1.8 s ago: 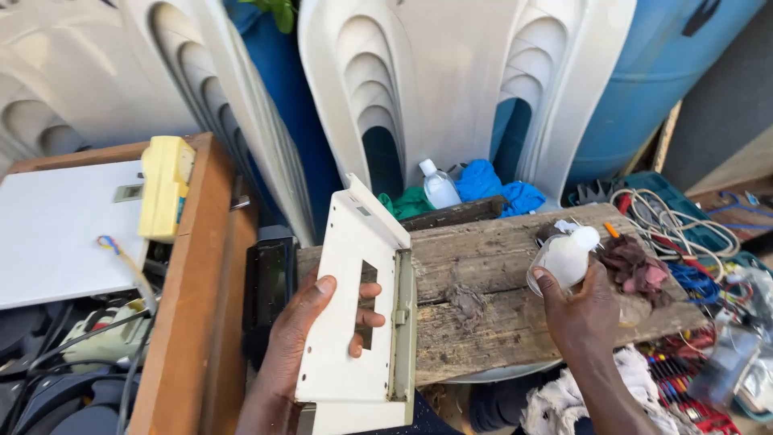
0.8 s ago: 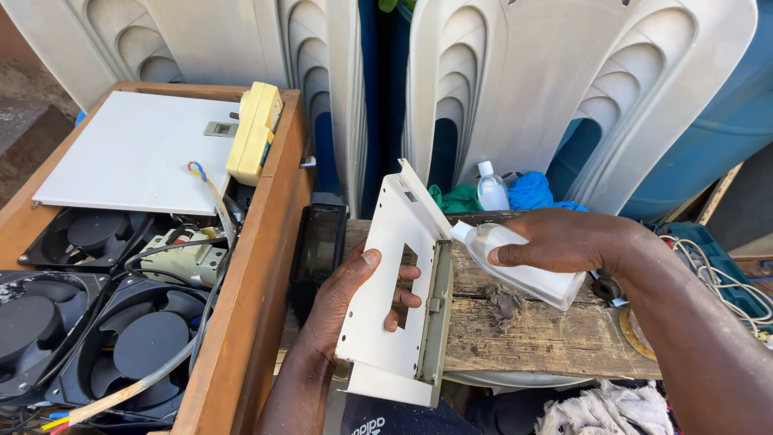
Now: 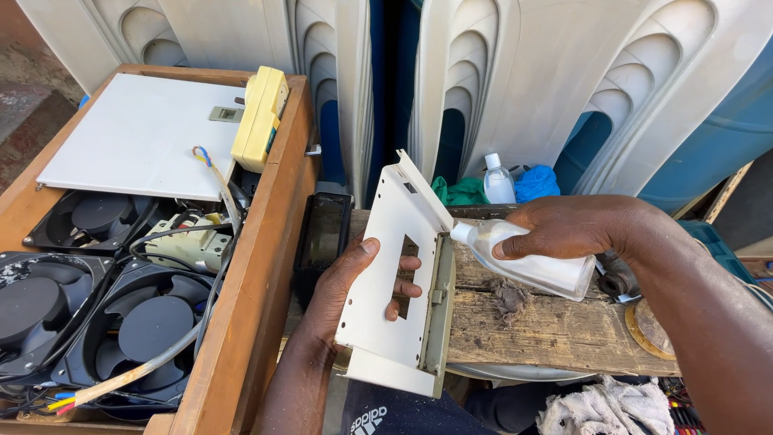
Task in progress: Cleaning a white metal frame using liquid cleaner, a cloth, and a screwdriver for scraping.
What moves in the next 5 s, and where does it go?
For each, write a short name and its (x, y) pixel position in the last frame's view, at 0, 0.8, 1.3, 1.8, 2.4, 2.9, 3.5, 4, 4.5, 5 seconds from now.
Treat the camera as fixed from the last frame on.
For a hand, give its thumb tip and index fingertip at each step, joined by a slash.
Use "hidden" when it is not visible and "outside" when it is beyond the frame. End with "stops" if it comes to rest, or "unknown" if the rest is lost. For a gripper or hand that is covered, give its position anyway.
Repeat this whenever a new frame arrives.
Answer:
white metal frame: (399, 278) (396, 279) (414, 266) (417, 267) (411, 266) (416, 262) (420, 265) (428, 265) stops
clear plastic bottle with white cap: (525, 256) (516, 237) (540, 223) (530, 216) (525, 293) (521, 320) (596, 257) (594, 251) stops
small dirty gray cloth: (510, 300) (510, 300) (510, 300) (510, 300) (510, 300) (510, 300) (510, 300) (510, 300) (511, 298) (453, 277)
left hand: (376, 245)/(396, 239) (376, 249)/(387, 230) (388, 220)/(428, 237) (394, 223)/(425, 238) (385, 224)/(419, 232) (389, 221)/(423, 232) (391, 222)/(428, 238) (397, 219)/(433, 238) (398, 219)/(433, 234) (400, 221)/(428, 224)
right hand: (492, 252)/(513, 248) (476, 237)/(497, 230) (526, 231)/(506, 198) (519, 209)/(498, 188) (529, 302)/(516, 283) (532, 331)/(505, 294) (595, 274)/(623, 253) (587, 269)/(623, 241) (505, 309)/(513, 279) (459, 278)/(453, 267)

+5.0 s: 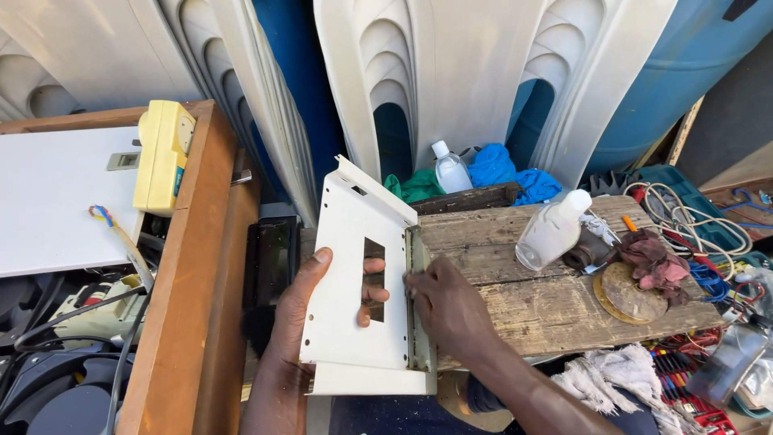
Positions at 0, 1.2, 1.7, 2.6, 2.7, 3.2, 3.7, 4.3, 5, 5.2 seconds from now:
white metal frame: (366, 285) (377, 273) (377, 277) (372, 283) (373, 282) (374, 284) (371, 286) (373, 287) (373, 279) (372, 279)
small dirty gray cloth: (412, 288) (434, 269) (437, 264) (422, 268) (422, 269) (423, 262) (422, 267) (424, 279) (419, 257) (426, 262)
clear-handled screwdriver: hidden hidden hidden (468, 263) (468, 259) (493, 243) (487, 244) (488, 247) (492, 271) (493, 264)
left hand: (328, 252)/(366, 244) (329, 240)/(383, 268) (333, 244)/(386, 261) (342, 249)/(374, 242) (346, 249)/(371, 238) (344, 247)/(383, 262) (342, 253)/(359, 236) (343, 253)/(359, 237) (349, 244)/(364, 240) (338, 245)/(358, 234)
right hand: (416, 289)/(410, 277) (662, 222)/(647, 220) (640, 209)/(640, 220) (471, 260)/(449, 252) (468, 263)/(440, 253) (453, 255)/(442, 258) (448, 254)/(425, 250) (450, 258)/(430, 259) (437, 242)/(424, 236) (440, 250)/(428, 246)

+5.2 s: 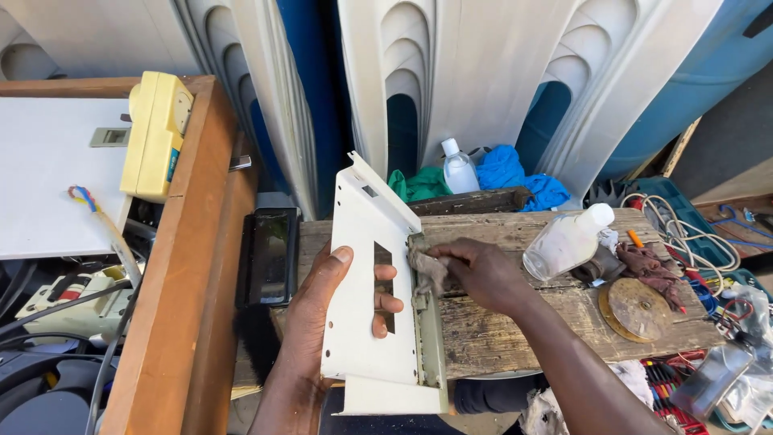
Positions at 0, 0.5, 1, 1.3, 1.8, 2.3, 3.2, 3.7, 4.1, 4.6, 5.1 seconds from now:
white metal frame: (380, 290) (386, 291) (385, 291) (385, 301) (385, 300) (390, 302) (392, 305) stops
small dirty gray cloth: (429, 268) (423, 267) (428, 296) (424, 287) (438, 301) (433, 307) (439, 384) (440, 375) (437, 391) (445, 350) (447, 347)
clear-handled screwdriver: (499, 274) (501, 256) (501, 257) (484, 224) (503, 288) (516, 324) (508, 335) (506, 323) (517, 363) (520, 327) (522, 326)
left hand: (347, 253)/(365, 239) (357, 252)/(366, 229) (358, 252)/(369, 231) (362, 261)/(369, 238) (359, 262)/(365, 237) (365, 267)/(374, 242) (367, 274)/(378, 239) (374, 274)/(388, 246) (373, 271)/(389, 243) (379, 274)/(386, 241) (379, 271)/(382, 237)
right hand: (446, 257)/(432, 252) (448, 258)/(433, 250) (453, 283)/(440, 284) (440, 252)/(434, 246) (450, 296)/(437, 295) (457, 333)/(446, 332) (464, 387)/(451, 383) (466, 355)/(449, 342) (452, 385)/(450, 365) (460, 334)/(449, 321) (468, 308)/(459, 308)

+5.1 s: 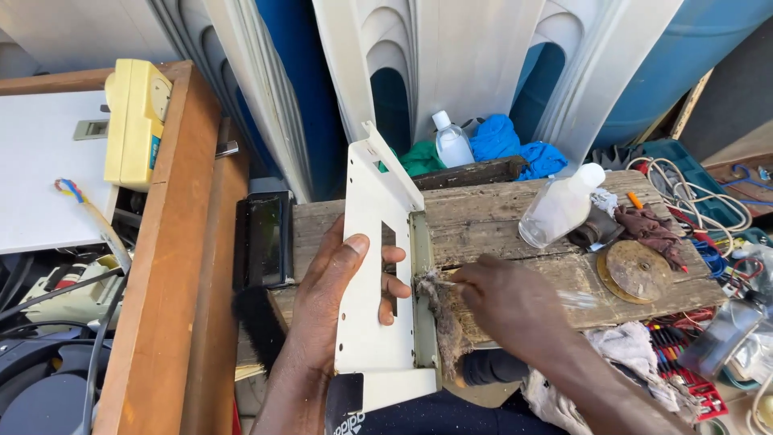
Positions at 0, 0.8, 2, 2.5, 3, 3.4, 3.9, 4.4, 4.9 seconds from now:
small dirty gray cloth: (443, 317) (437, 347) (430, 318) (440, 315) (444, 322) (436, 316) (431, 308) (421, 284) (424, 265)
clear-handled screwdriver: (517, 292) (517, 314) (491, 320) (508, 300) (446, 287) (453, 288) (436, 266) (424, 277) (428, 251)
right hand: (462, 277)/(455, 278) (444, 327)/(449, 330) (450, 307)/(449, 302) (455, 288)/(452, 289) (430, 288)/(429, 275) (438, 292)/(435, 289) (429, 271)/(426, 271) (428, 280)/(431, 278) (423, 260)/(431, 266)

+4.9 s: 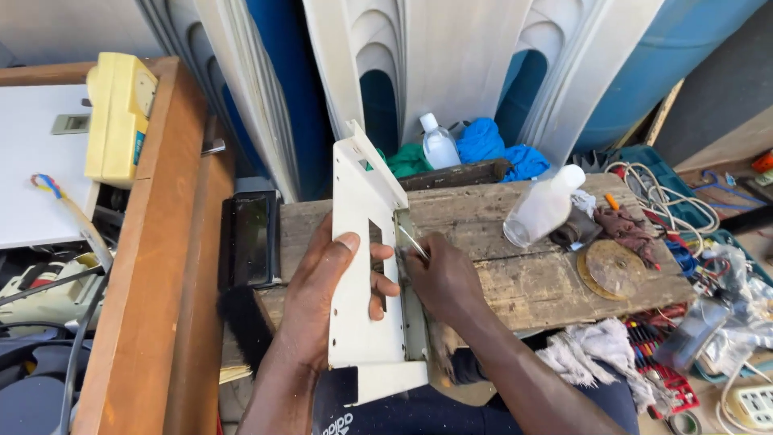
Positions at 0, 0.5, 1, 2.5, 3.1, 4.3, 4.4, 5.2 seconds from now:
small dirty gray cloth: (413, 261) (437, 315) (445, 338) (411, 345) (415, 348) (434, 290) (435, 286) (435, 260)
clear-handled screwdriver: (418, 247) (473, 298) (413, 275) (423, 335) (428, 333) (435, 242) (443, 244) (500, 241)
left hand: (353, 239)/(362, 208) (344, 242)/(352, 210) (340, 244)/(354, 230) (338, 245)/(357, 231) (340, 248)/(354, 218) (339, 241)/(378, 251) (337, 240)/(373, 244) (342, 242)/(355, 216)
right hand: (413, 256)/(420, 262) (441, 284)/(429, 270) (406, 288)/(425, 294) (418, 329)/(418, 337) (417, 334)/(418, 339) (408, 232)/(396, 226) (407, 246)/(399, 247) (455, 246)/(443, 245)

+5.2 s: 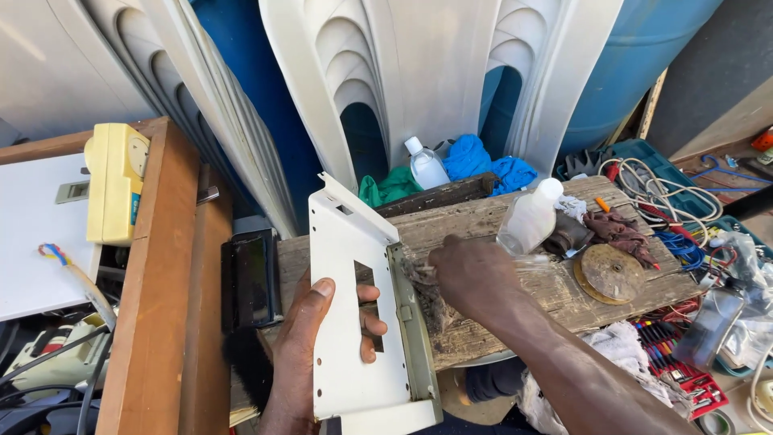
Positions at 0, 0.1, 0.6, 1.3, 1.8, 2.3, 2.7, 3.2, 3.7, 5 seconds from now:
small dirty gray cloth: (429, 288) (419, 284) (400, 264) (397, 266) (417, 277) (402, 268) (411, 276) (415, 291) (414, 285) (408, 266)
clear-handled screwdriver: (489, 262) (478, 266) (458, 257) (466, 246) (456, 249) (457, 255) (456, 252) (467, 244) (485, 247) (494, 259)
left hand: (328, 287)/(341, 257) (331, 287)/(345, 260) (337, 287)/(347, 259) (324, 279)/(350, 278) (321, 277)/(355, 281) (321, 278)/(355, 281) (323, 276)/(343, 273) (321, 277)/(342, 273) (322, 276)/(346, 260) (333, 276)/(340, 248)
right hand: (446, 272)/(436, 271) (433, 273)/(428, 270) (418, 262)/(413, 258) (413, 270)/(412, 264) (436, 256)/(421, 251) (409, 262)/(409, 257) (416, 255)/(407, 251) (423, 274)/(403, 282) (435, 261)/(421, 265) (453, 251)/(445, 242)

